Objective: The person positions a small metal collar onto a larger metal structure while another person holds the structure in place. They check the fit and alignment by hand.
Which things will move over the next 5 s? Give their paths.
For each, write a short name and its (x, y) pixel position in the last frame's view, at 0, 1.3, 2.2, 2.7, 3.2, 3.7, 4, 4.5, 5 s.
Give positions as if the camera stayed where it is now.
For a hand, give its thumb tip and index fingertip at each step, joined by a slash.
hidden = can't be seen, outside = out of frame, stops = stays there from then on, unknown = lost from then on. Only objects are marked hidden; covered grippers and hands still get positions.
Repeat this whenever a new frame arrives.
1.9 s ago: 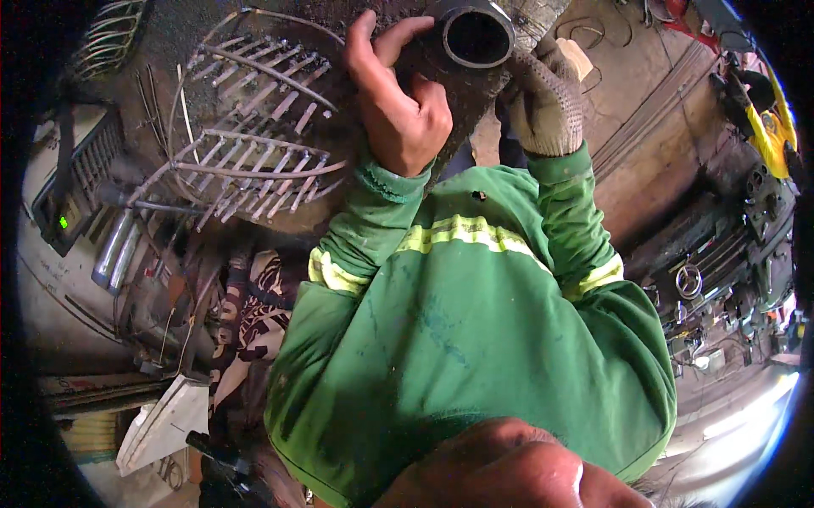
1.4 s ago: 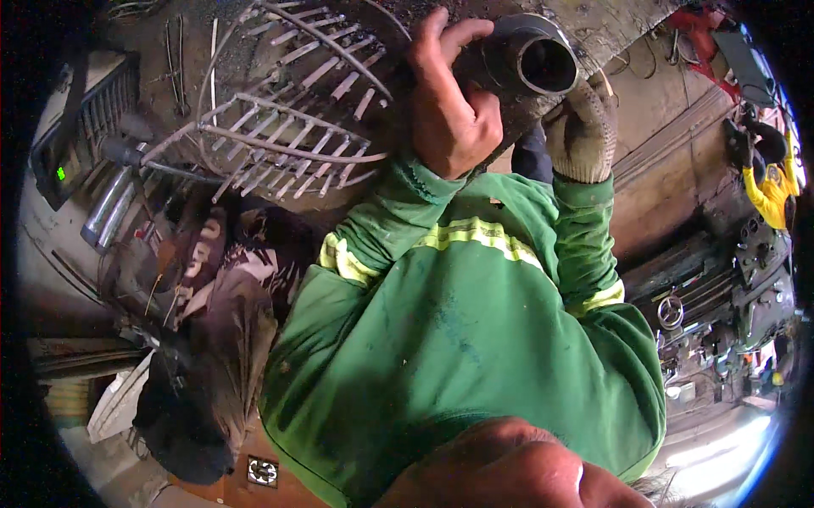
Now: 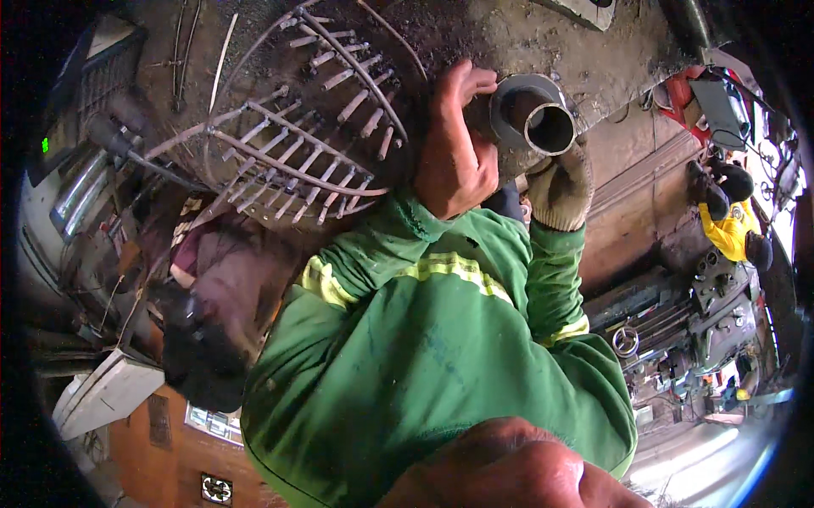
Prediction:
right hand: (561, 142)/(559, 119) (524, 137)/(545, 98) (524, 136)/(546, 101) (523, 139)/(546, 101) (537, 131)/(547, 100) (538, 131)/(546, 101) (542, 130)/(551, 98) (546, 131)/(550, 97) (551, 120)/(550, 93)

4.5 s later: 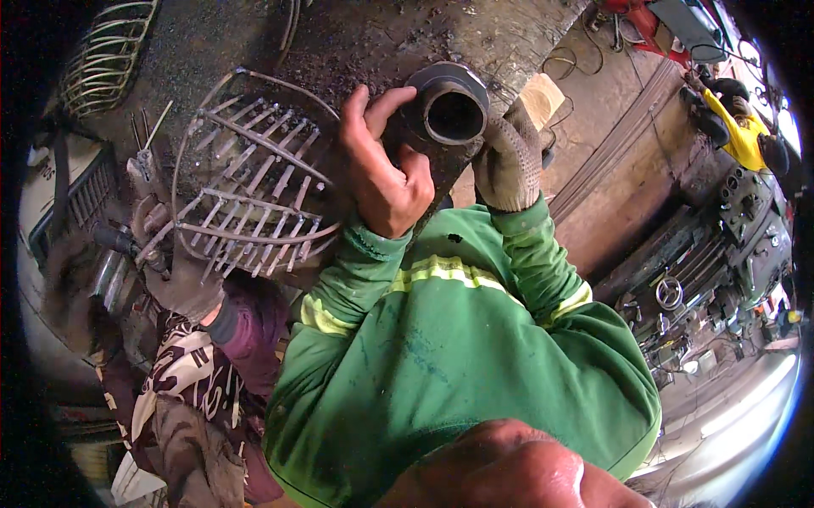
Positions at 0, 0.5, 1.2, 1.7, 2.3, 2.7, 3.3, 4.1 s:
left hand: (405, 153)/(365, 85) (406, 153)/(367, 85) (409, 154)/(370, 88) (408, 157)/(367, 89) (406, 155)/(365, 91) (407, 159)/(367, 91) (408, 155)/(365, 91) (394, 179)/(354, 115)
right hand: (481, 116)/(478, 78) (483, 102)/(478, 74) (485, 102)/(479, 82) (484, 92)/(476, 75) (477, 93)/(474, 73) (475, 95)/(474, 75) (506, 86)/(486, 79) (441, 174)/(437, 161)

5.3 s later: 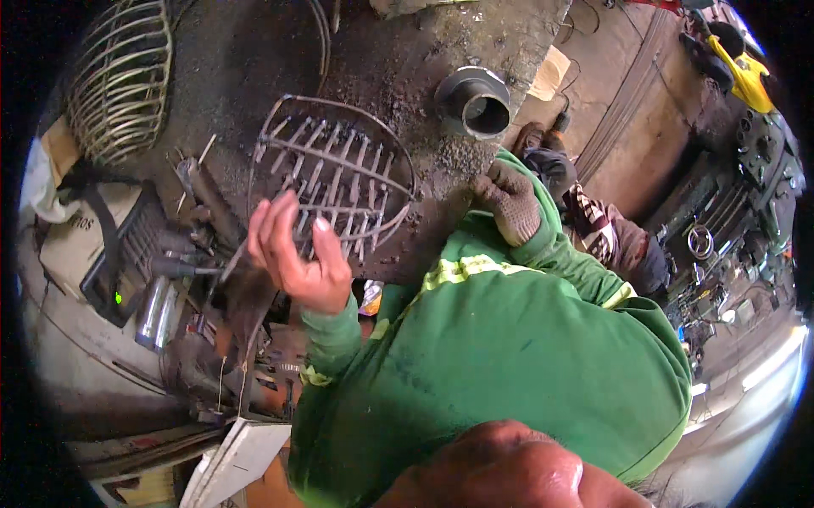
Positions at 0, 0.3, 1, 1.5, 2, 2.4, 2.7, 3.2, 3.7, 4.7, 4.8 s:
left hand: (313, 220)/(291, 197) (308, 223)/(293, 205) (299, 226)/(284, 207) (297, 223)/(279, 204) (297, 239)/(273, 217) (298, 241)/(275, 221) (300, 245)/(275, 223) (299, 252)/(273, 233) (437, 249)/(409, 201) (459, 198)/(439, 157) (461, 185)/(429, 145)
right hand: (475, 183)/(474, 186) (475, 184)/(465, 171) (465, 184)/(455, 171) (466, 176)/(454, 161) (469, 175)/(459, 166) (475, 176)/(471, 174) (476, 173)/(475, 172) (473, 169)/(474, 181) (470, 165)/(460, 161) (470, 180)/(462, 169) (477, 181)/(470, 160)

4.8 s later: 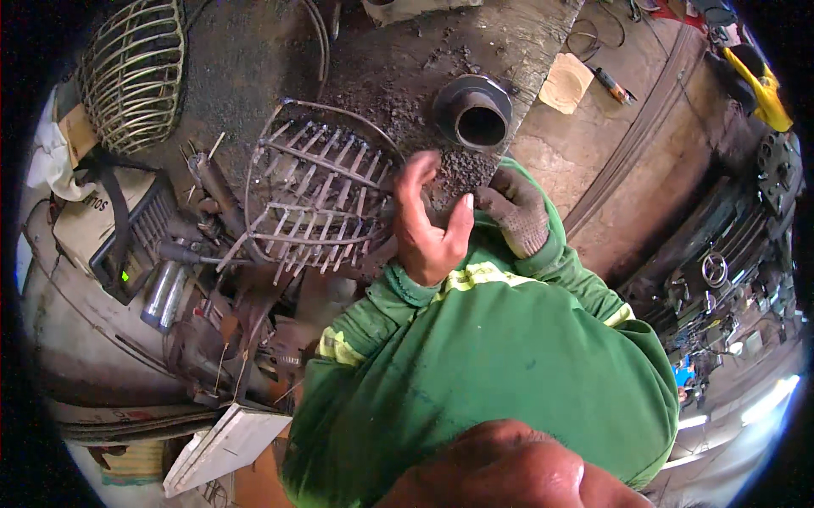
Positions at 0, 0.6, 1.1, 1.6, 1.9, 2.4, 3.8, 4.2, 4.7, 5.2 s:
short steel pipe with flange collar: (476, 117) (476, 118) (474, 123) (475, 125) (475, 126) (475, 128) (490, 117) (490, 117) (494, 121) (500, 127)
left hand: (461, 198)/(427, 156) (471, 150)/(423, 102) (471, 148)/(424, 103) (480, 143)/(430, 105) (479, 144)/(428, 105) (483, 145)/(435, 107) (454, 161)/(412, 113) (454, 173)/(427, 133) (462, 180)/(434, 137) (463, 187)/(432, 145)
right hand: (481, 194)/(476, 172) (492, 155)/(528, 116) (490, 151)/(522, 115) (491, 149)/(523, 114) (491, 151)/(523, 114) (491, 151)/(524, 116) (511, 153)/(540, 115) (531, 162)/(548, 132) (511, 168)/(532, 140) (513, 168)/(525, 139)

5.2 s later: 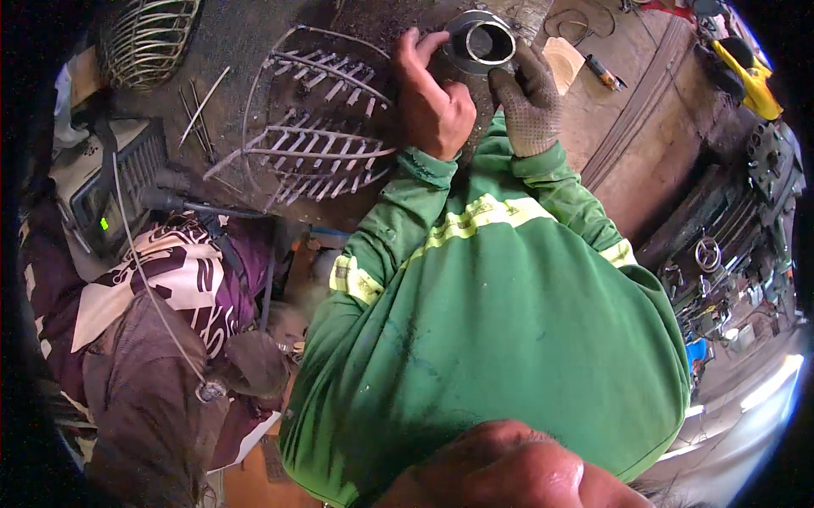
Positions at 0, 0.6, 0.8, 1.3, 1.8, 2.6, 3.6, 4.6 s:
short steel pipe with flange collar: (482, 42) (477, 41) (477, 41) (461, 37) (432, 42) (428, 13) (441, 10) (444, 6)
left hand: (447, 85)/(416, 29) (451, 77)/(427, 26) (450, 78)/(426, 26) (430, 76)/(393, 25) (401, 81)/(363, 38) (402, 53)/(363, 4) (411, 49)/outside (417, 47)/outside
right hand: (496, 74)/(506, 46) (494, 74)/(502, 45) (493, 74)/(504, 44) (477, 70)/(490, 41) (450, 68)/(462, 40) (434, 43)/(468, 22) (444, 38)/(475, 19) (446, 36)/(476, 18)

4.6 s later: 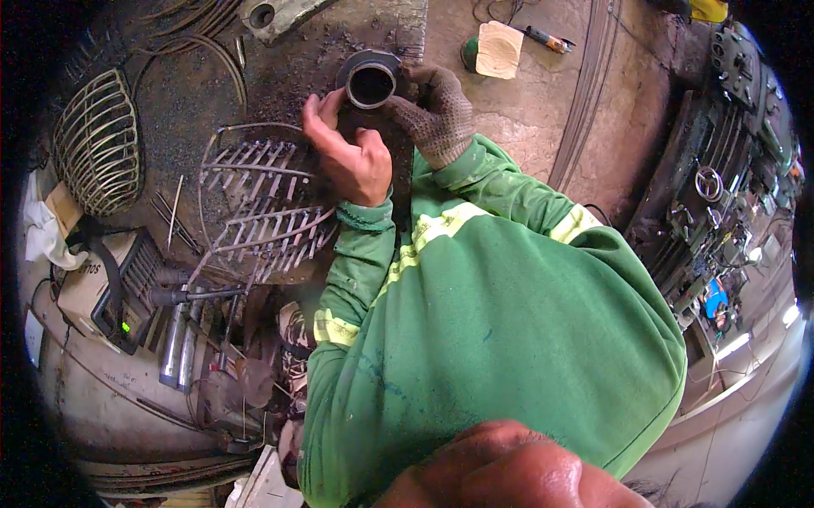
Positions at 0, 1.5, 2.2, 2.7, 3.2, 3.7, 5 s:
left hand: (362, 131)/(315, 93) (358, 133)/(315, 95) (365, 135)/(315, 96) (390, 179)/(371, 148) (402, 208)/(395, 192) (394, 207)/(385, 198) (375, 202)/(369, 195)
right hand: (385, 105)/(408, 75) (395, 97)/(410, 79) (404, 97)/(413, 81) (438, 91)/(435, 83) (461, 79)/(457, 84) (462, 96)/(463, 100) (457, 93)/(459, 96)

